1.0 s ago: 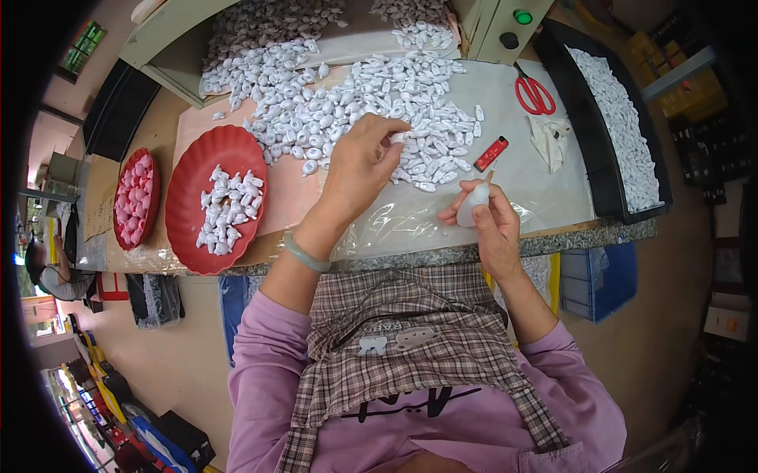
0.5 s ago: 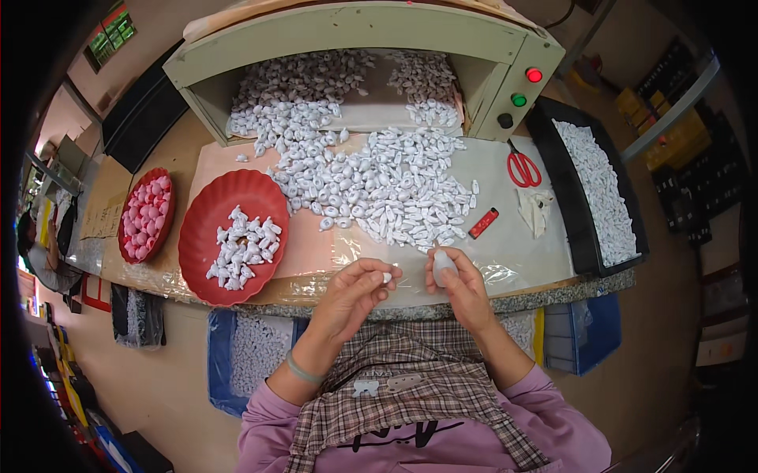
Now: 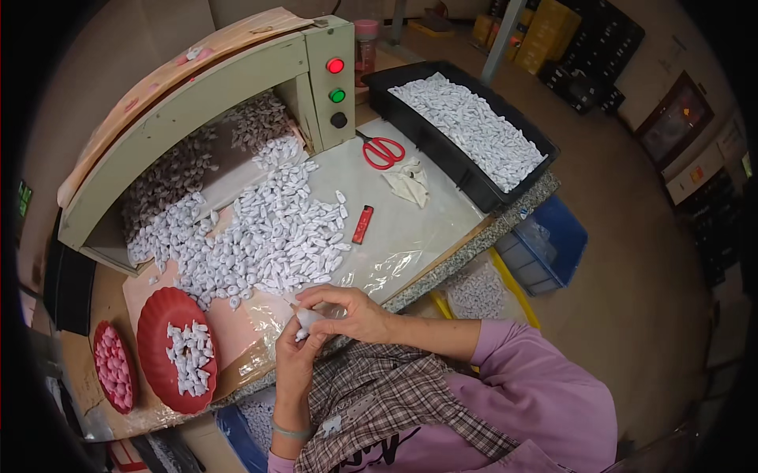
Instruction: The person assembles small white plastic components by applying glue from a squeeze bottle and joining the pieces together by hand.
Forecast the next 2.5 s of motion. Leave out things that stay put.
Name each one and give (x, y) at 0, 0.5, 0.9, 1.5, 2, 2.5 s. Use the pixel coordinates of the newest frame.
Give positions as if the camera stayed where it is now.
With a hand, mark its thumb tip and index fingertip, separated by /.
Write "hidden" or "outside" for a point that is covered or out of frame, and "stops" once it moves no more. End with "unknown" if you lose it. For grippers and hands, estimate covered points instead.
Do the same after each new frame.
translucent glue squeeze bottle: (308, 318) (271, 322) (281, 323) (286, 323) stops
small white plastic piece: (301, 336) (265, 339) (273, 337) (278, 336) (278, 339) hidden
bunch of white plastic pieces: hidden hidden (453, 138) (444, 130) (471, 125) (274, 164)
left hand: (322, 331)/(316, 309) (278, 325)/(275, 315) (291, 326)/(286, 319) (295, 325)/(288, 319) (295, 326)/(288, 320) (301, 331)/(292, 319)
right hand: (315, 329)/(300, 306) (476, 158)/(466, 125) (453, 157)/(436, 124) (435, 142)/(433, 120) (460, 128)/(457, 118) (259, 165)/(258, 157)

